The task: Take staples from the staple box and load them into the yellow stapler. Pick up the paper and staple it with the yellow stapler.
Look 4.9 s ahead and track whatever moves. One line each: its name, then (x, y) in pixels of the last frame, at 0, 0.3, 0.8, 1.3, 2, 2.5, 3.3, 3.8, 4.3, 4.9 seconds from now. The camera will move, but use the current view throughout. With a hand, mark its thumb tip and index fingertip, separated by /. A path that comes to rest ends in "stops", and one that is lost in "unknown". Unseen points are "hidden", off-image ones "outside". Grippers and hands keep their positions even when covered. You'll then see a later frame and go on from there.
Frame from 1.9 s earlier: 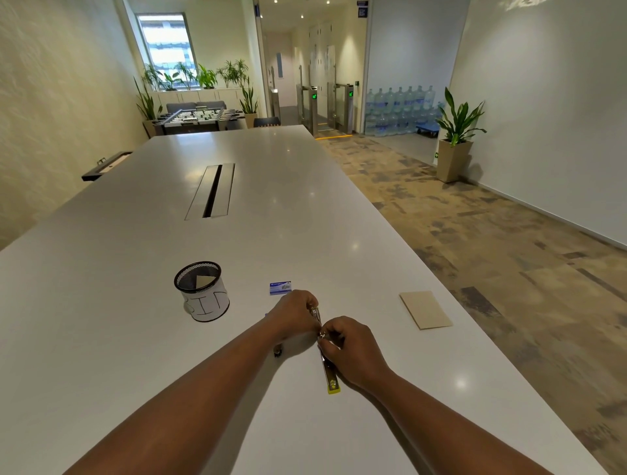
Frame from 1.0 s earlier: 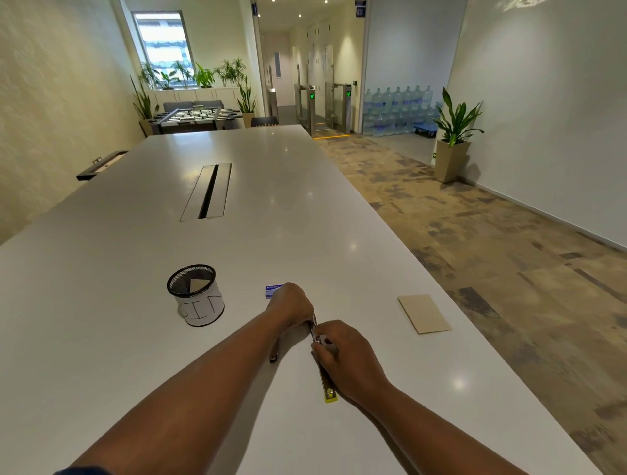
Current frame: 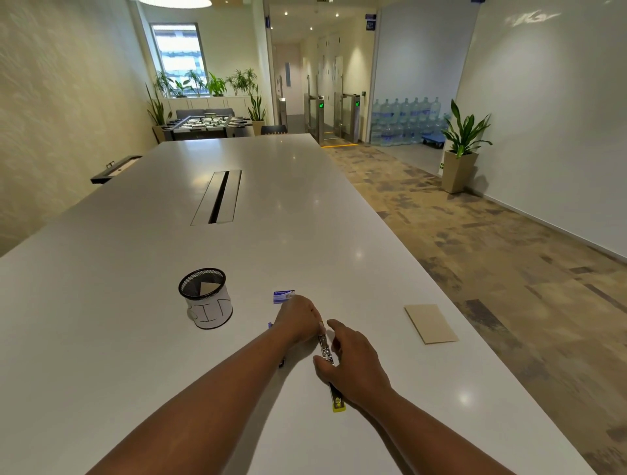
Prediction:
yellow stapler: (328, 358) (329, 355) (329, 337) (297, 335) (298, 343) (297, 371) (372, 351) (435, 338) (425, 340) (383, 340)
beige paper: (431, 323) (431, 323) (431, 323) (431, 323) (431, 323) (431, 323) (431, 323) (431, 323) (422, 316) (374, 307)
left hand: (318, 327)/(318, 325) (317, 328)/(320, 329) (318, 317)/(314, 323) (286, 314)/(291, 312) (279, 318)/(298, 324) (288, 323)/(280, 355) (348, 334)/(357, 342) (407, 331)/(399, 321) (399, 318)/(401, 315) (373, 318)/(369, 321)
right hand: (314, 356)/(324, 325) (316, 365)/(327, 321) (326, 349)/(337, 310) (317, 354)/(319, 322) (294, 357)/(292, 325) (285, 376)/(302, 386) (383, 361)/(386, 359) (448, 348)/(450, 349) (429, 349)/(440, 350) (382, 348)/(379, 337)

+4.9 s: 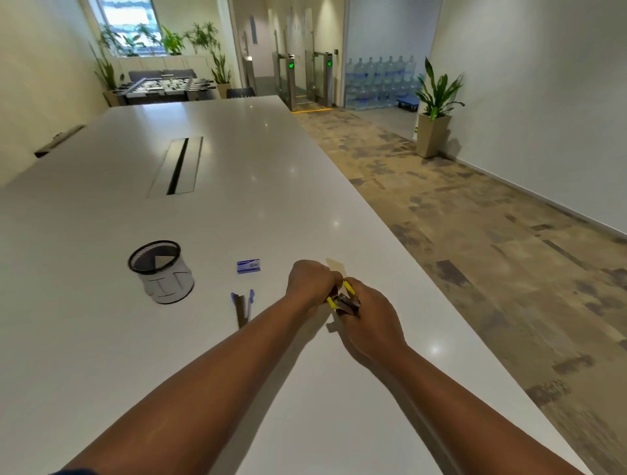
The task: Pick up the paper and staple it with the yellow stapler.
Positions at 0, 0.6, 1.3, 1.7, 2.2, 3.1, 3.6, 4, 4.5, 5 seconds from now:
yellow stapler: (345, 302) (302, 274) (293, 275) (294, 274) (284, 278) (281, 288) (297, 288) (287, 294) (289, 290) (283, 298)
beige paper: (336, 269) (246, 280) (233, 297) (238, 302) (232, 302) (238, 336) (235, 335) (235, 346) (239, 334) (242, 341)
left hand: (336, 281)/(331, 284) (256, 279)/(229, 256) (232, 291)/(239, 279) (236, 291)/(238, 286) (236, 288)/(233, 269) (245, 309)/(232, 307) (241, 307)/(228, 301) (245, 314)/(230, 308) (238, 295)/(250, 307) (248, 303)/(243, 323)
right hand: (344, 309)/(341, 299) (273, 287)/(268, 284) (262, 293)/(255, 289) (267, 289)/(255, 283) (257, 292)/(255, 290) (258, 304)/(258, 309) (256, 309)/(265, 300) (253, 316)/(250, 316) (259, 308)/(254, 318) (259, 321)/(257, 331)

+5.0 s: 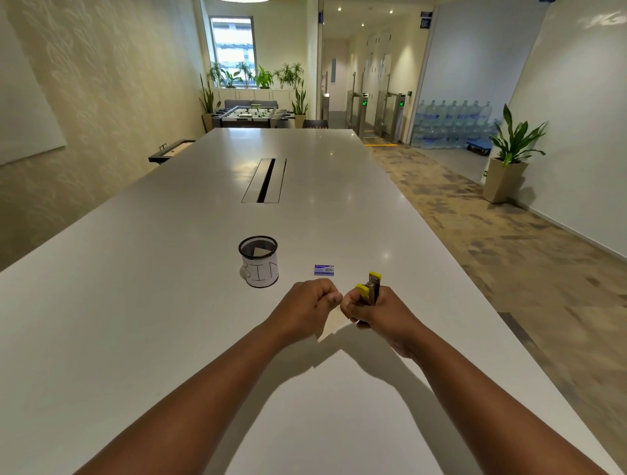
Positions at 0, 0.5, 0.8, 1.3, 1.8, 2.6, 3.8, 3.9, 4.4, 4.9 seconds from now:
yellow stapler: (369, 293) (379, 282) (385, 278) (385, 278) (390, 281) (348, 311) (348, 317) (349, 316) (352, 312) (362, 303)
beige paper: (335, 318) (337, 303) (338, 295) (337, 291) (339, 288) (332, 275) (340, 287) (340, 287) (336, 279) (328, 267)
left hand: (337, 293)/(333, 308) (337, 285)/(322, 304) (334, 281)/(318, 300) (329, 275)/(317, 296) (328, 288)/(329, 287) (316, 276)/(318, 262) (327, 287)/(331, 274) (328, 287)/(331, 274) (322, 279)/(325, 266) (316, 268)/(318, 256)
right hand: (345, 308)/(346, 315) (353, 292)/(353, 299) (357, 288)/(354, 292) (355, 286)/(353, 290) (357, 287)/(356, 288) (341, 291)/(334, 290) (338, 285)/(335, 285) (338, 285)/(336, 285) (341, 296)/(338, 290) (351, 292)/(364, 294)

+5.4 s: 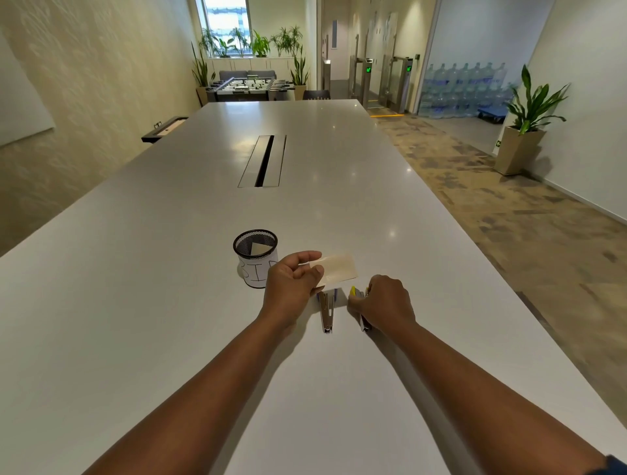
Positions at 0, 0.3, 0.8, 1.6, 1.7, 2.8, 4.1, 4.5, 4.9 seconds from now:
beige paper: (334, 269) (335, 267) (337, 268) (335, 276) (335, 277) (339, 285) (327, 279) (316, 271) (285, 232)
left hand: (320, 270)/(320, 257) (320, 267)/(321, 253) (325, 261)/(324, 252) (316, 275)/(316, 261) (314, 272)/(313, 258) (330, 279)/(326, 270) (316, 265)/(317, 260) (309, 287)/(301, 260) (286, 305)/(286, 304)
right hand: (351, 294)/(373, 301) (353, 286)/(376, 285) (354, 269)/(346, 262) (357, 272)/(360, 256) (356, 273)/(356, 264) (356, 282)/(350, 274) (345, 277)/(341, 268) (342, 273)/(337, 257) (303, 227)/(292, 223)

